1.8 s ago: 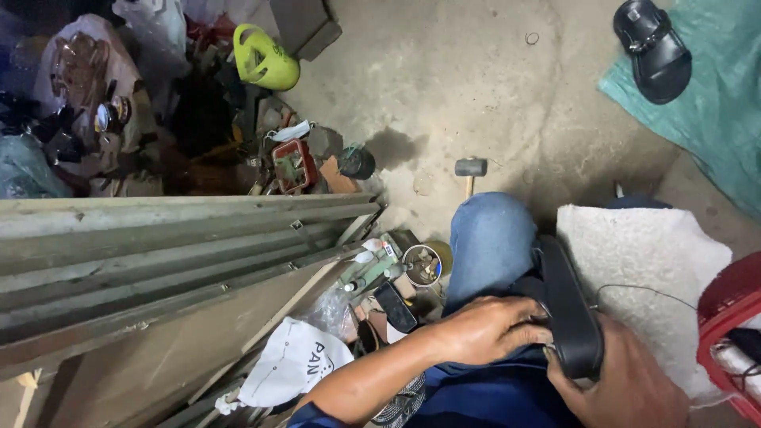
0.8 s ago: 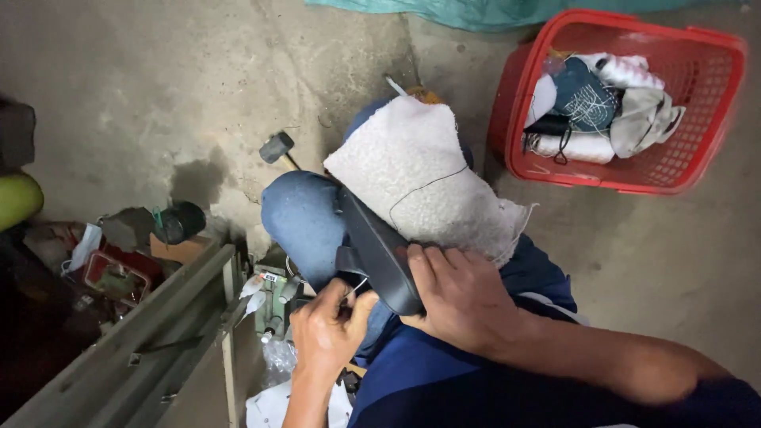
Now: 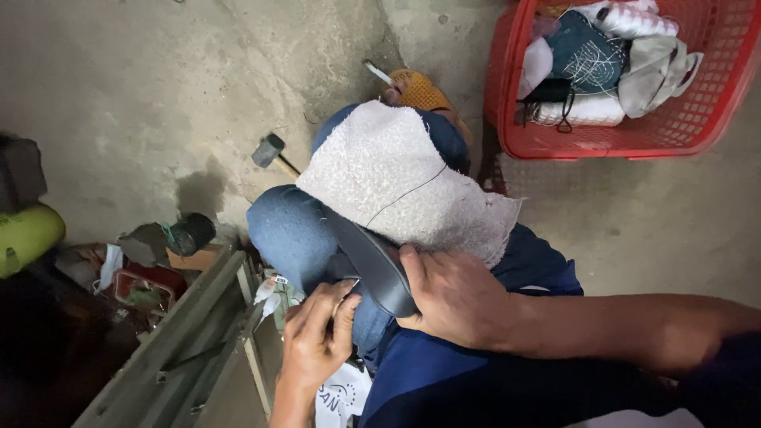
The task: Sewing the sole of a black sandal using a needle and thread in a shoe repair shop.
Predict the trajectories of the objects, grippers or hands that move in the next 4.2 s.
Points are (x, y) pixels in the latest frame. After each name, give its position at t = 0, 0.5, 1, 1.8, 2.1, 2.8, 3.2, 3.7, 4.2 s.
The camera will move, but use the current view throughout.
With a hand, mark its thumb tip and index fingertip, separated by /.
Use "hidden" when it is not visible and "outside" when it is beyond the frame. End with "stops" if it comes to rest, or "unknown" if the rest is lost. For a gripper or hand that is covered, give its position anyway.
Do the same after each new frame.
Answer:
black sandal with red dot on sole: (367, 259) (354, 265) (323, 268) (346, 260) (355, 266) (360, 271) (354, 281) (343, 264) (343, 264)
stitching awl needle: (341, 301) (327, 294) (272, 310) (309, 304) (324, 301) (333, 306) (319, 306) (319, 315) (312, 317)
black sewing thread: (405, 193) (405, 193) (405, 193) (390, 219) (390, 241) (388, 254) (379, 246) (351, 276) (343, 243)
left hand: (355, 297)/(351, 287) (335, 294)/(332, 287) (287, 296)/(289, 286) (319, 291)/(317, 289) (340, 308)/(338, 288) (353, 314)/(343, 291) (346, 298)/(320, 297) (337, 310)/(317, 317) (330, 297)/(330, 298)
right hand: (398, 310)/(408, 254) (363, 317)/(385, 259) (362, 274)/(353, 253) (389, 266)/(363, 239) (428, 250)/(395, 244) (415, 286)/(381, 278) (412, 278)/(377, 267) (418, 232)/(395, 233) (453, 331)/(436, 322)

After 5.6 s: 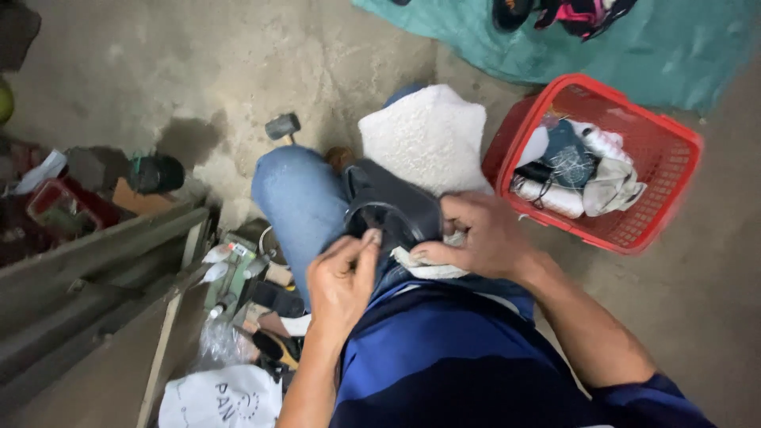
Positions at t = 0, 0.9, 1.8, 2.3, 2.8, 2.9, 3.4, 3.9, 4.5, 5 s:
black sandal with red dot on sole: (392, 204) (389, 216) (393, 214) (388, 206) (385, 206) (386, 207) (384, 221) (384, 221) (375, 217) (391, 210)
stitching awl needle: (354, 262) hidden (335, 236) (351, 251) (359, 243) (360, 245) (352, 285) (357, 280) (329, 295) (367, 271)
black sewing thread: (376, 228) hidden hidden hidden (377, 221) (378, 222) (429, 242) (457, 218) (433, 203) hidden
left hand: (375, 240)/(379, 259) (337, 234)/(334, 228) (347, 233)/(341, 215) (367, 239)/(361, 219) (378, 221)/(377, 216) (380, 225)/(381, 221) (369, 284)/(376, 282) (378, 274)/(385, 276) (351, 283)/(354, 276) (359, 305)/(354, 274)
right hand: (415, 260)/(450, 237) (403, 274)/(452, 254) (406, 270)/(453, 254) (415, 256)/(450, 247) (413, 254)/(443, 244) (413, 253)/(445, 244) (438, 245)/(477, 248) (681, 190)/(695, 240) (378, 269)/(404, 209) (470, 220)/(450, 218)

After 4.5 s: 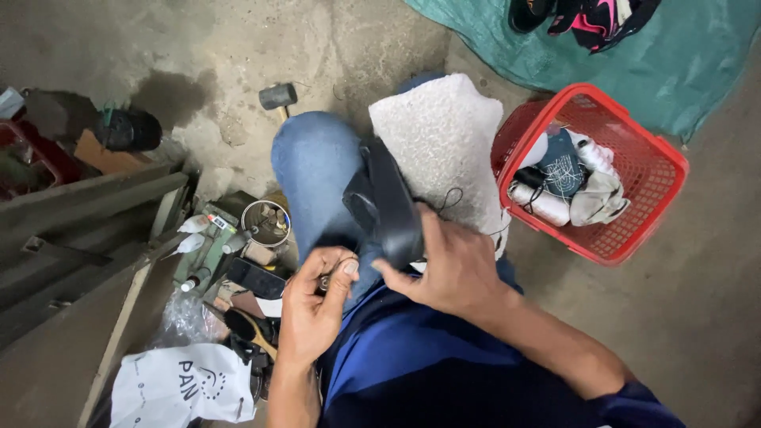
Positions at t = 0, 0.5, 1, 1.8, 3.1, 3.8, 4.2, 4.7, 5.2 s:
black sandal with red dot on sole: (386, 204) (404, 199) (403, 200) (408, 198) (405, 224) (347, 215) (367, 214) (344, 206) (373, 201)
stitching awl needle: (326, 281) (373, 261) (442, 218) (440, 215) (376, 243) (281, 231) (318, 231) hidden hidden
black sewing thread: (449, 199) hidden hidden hidden hidden (455, 215) hidden hidden hidden
left hand: (350, 270)/(354, 263) (361, 295)/(361, 263) (419, 263)/(434, 227) (411, 261)/(430, 225) (380, 252)/(390, 239) (307, 229)/(312, 222) (329, 234)/(335, 229) (319, 220)/(320, 219) (334, 213)/(336, 212)
right hand: (381, 259)/(418, 200) (483, 220)/(461, 216) (471, 233)/(455, 205) (466, 242)/(458, 206) (407, 277)/(442, 227) (494, 226)/(494, 215) (426, 236)/(438, 195) (477, 272)/(460, 270) (429, 222)/(425, 198)

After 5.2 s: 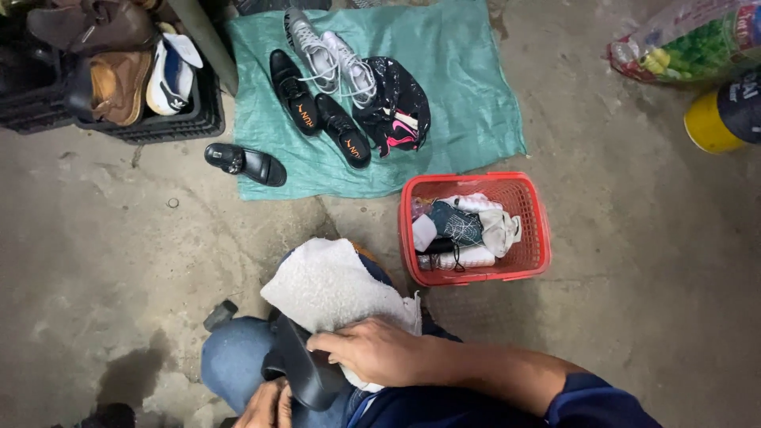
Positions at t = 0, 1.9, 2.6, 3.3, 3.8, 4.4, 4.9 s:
black sandal with red dot on sole: (302, 363) (318, 366) (303, 356) (316, 338) (320, 345) (321, 356) (335, 326)
stitching awl needle: hidden outside (296, 413) (306, 387) hidden hidden (336, 398)
black sewing thread: hidden hidden hidden hidden (360, 318) (375, 304) (381, 288)
left hand: (287, 387)/(288, 385) outside (312, 392)/(302, 377) (311, 361)/(307, 355) (334, 410)/(334, 382) (346, 400)/(345, 391) (357, 371)/(356, 356)
right hand: (335, 361)/(316, 348) (353, 358)/(337, 351) (339, 400)/(324, 343) (353, 371)/(367, 328) (361, 312)/(392, 312) (415, 257)/(434, 272) (386, 348)/(382, 306)

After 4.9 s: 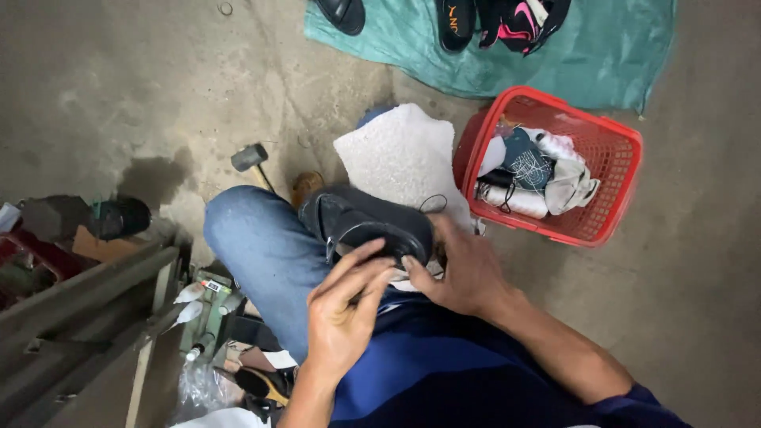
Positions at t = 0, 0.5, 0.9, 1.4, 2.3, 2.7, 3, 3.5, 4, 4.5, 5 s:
black sandal with red dot on sole: (366, 226) (361, 237) (361, 232) (362, 232) (360, 244) (362, 258) (365, 259) (302, 265) (311, 267) (326, 267) (352, 245)
stitching awl needle: (356, 298) (318, 286) (388, 248) (390, 245) (350, 271) (346, 278) (342, 282) (242, 285) (240, 311) (268, 312) (315, 274)
black sewing thread: (434, 202) (434, 202) (434, 202) (434, 202) (434, 202) (434, 202) (434, 202) (434, 202) (398, 234) (429, 208) (453, 223)
left hand: (385, 279)/(387, 265) (331, 311)/(312, 277) (374, 287)/(379, 258) (377, 285)/(381, 256) (324, 302)/(347, 268) (340, 293)/(355, 268) (348, 287)/(348, 272) (255, 284)/(261, 273) (263, 301)/(263, 291) (288, 305)/(285, 299) (323, 271)/(321, 269)
right hand: (413, 266)/(421, 222) (416, 252)/(420, 223) (416, 252)/(417, 234) (415, 257)/(417, 237) (373, 293)/(399, 237) (369, 301)/(397, 251) (369, 298)/(399, 252) (376, 288)/(382, 246) (429, 223)/(426, 204) (395, 290)/(381, 280) (391, 254)/(373, 232)

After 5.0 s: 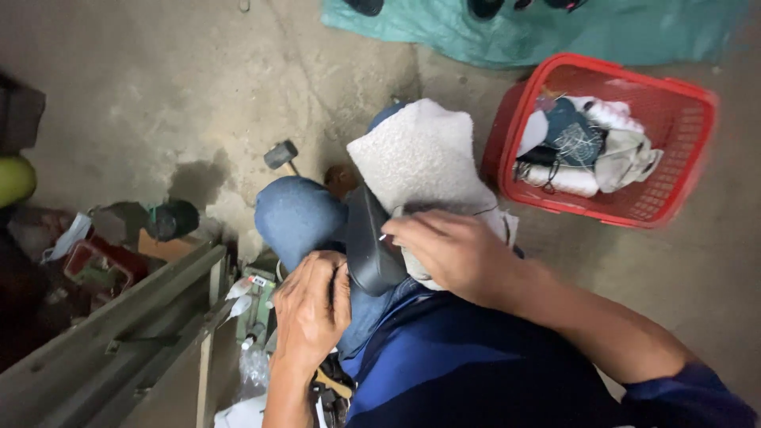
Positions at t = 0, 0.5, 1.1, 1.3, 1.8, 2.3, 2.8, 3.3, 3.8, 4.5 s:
black sandal with red dot on sole: (372, 240) (367, 237) (383, 258) (383, 258) (385, 253) (380, 252) (361, 245) (361, 245) (382, 221) (386, 220)
stitching awl needle: (337, 271) (326, 254) (350, 282) (351, 286) (345, 284) (298, 319) (321, 305) (330, 292) (339, 266) (346, 256)
black sewing thread: (476, 214) (496, 201) (425, 238) (487, 210) (485, 210) (481, 218) (416, 240) (348, 250) (375, 245) (380, 228)
left hand: (344, 268)/(342, 267) (333, 256)/(333, 244) (367, 295)/(356, 275) (372, 291)/(352, 284) (367, 292)/(350, 284) (304, 316)/(304, 322) (315, 303)/(338, 308) (356, 272)/(335, 255) (359, 251)/(364, 243) (367, 232)/(364, 230)
right hand: (409, 251)/(389, 230) (411, 236)/(395, 220) (462, 258)/(425, 236) (450, 274)/(417, 254) (430, 269)/(403, 256) (426, 263)/(409, 241) (461, 243)/(438, 235) (411, 298)/(403, 266) (410, 254)/(440, 220) (420, 252)/(465, 245)

